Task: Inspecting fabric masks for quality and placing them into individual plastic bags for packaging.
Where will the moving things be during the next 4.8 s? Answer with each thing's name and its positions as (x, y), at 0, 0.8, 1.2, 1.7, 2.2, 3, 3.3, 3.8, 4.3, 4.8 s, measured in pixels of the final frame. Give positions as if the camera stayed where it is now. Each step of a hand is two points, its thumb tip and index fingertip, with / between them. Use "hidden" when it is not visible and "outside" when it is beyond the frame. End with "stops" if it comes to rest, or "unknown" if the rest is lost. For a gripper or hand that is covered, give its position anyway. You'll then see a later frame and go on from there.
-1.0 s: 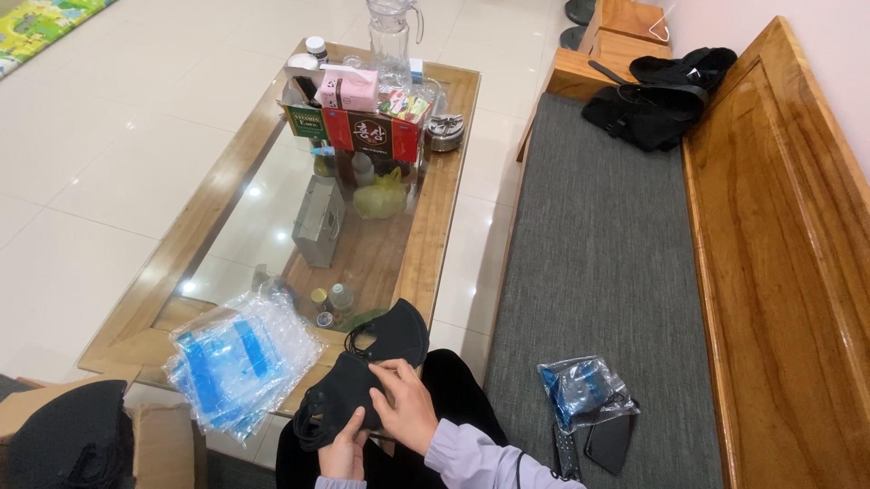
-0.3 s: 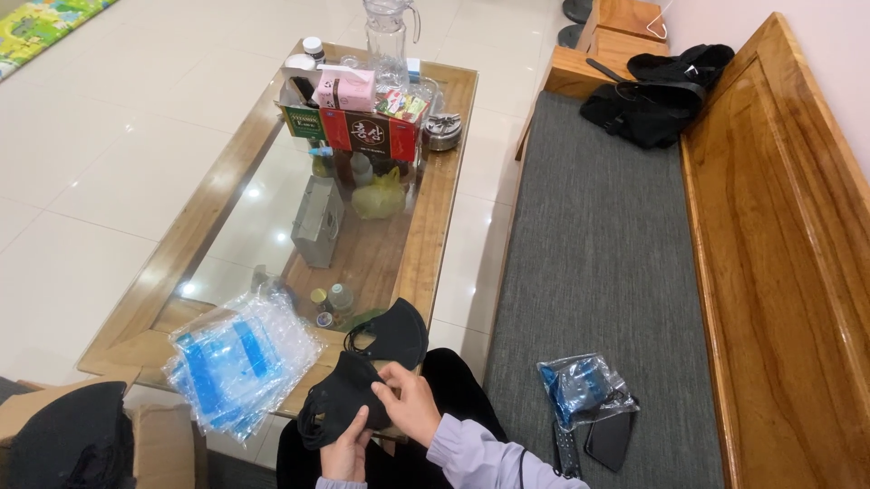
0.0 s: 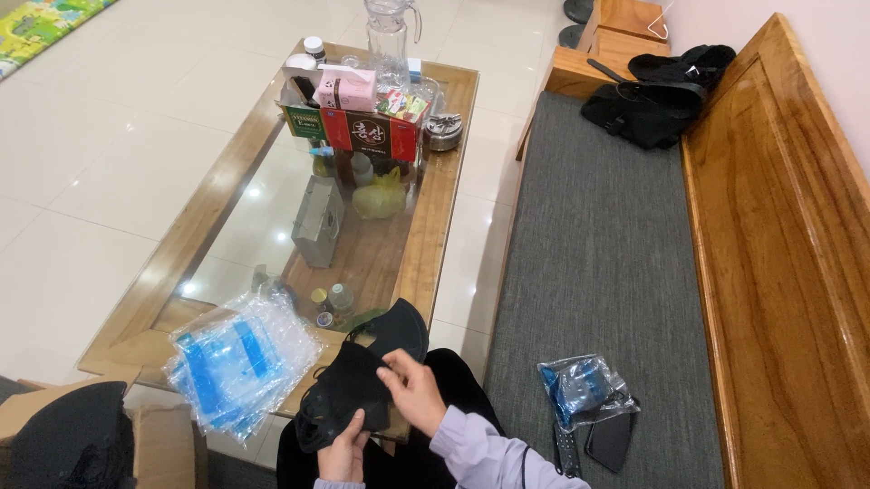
black fabric mask: (351, 382) (392, 338) (392, 336) (395, 333) (395, 333) (395, 333) (395, 333) (395, 333) (395, 333) hidden
black fabric mask: hidden (337, 402) (339, 401) (341, 398) (343, 396) (342, 395) (341, 397) (343, 392) (345, 381) (390, 338)
left hand: (363, 410)/(338, 397) (353, 415)/(333, 413) (356, 413)/(329, 407) (365, 410)/(338, 399) (366, 411)/(342, 398) (365, 409)/(344, 396) (364, 408)/(342, 394) (365, 409)/(344, 394) (352, 412)/(328, 402) (349, 413)/(322, 409)
right hand: (381, 370)/(383, 366) (411, 341)/(414, 328) (402, 344)/(402, 334) (372, 387)/(370, 368) (371, 389)/(376, 377) (372, 388)/(367, 363) (370, 393)/(368, 368) (369, 394)/(370, 378) (382, 363)/(383, 356) (409, 339)/(415, 330)

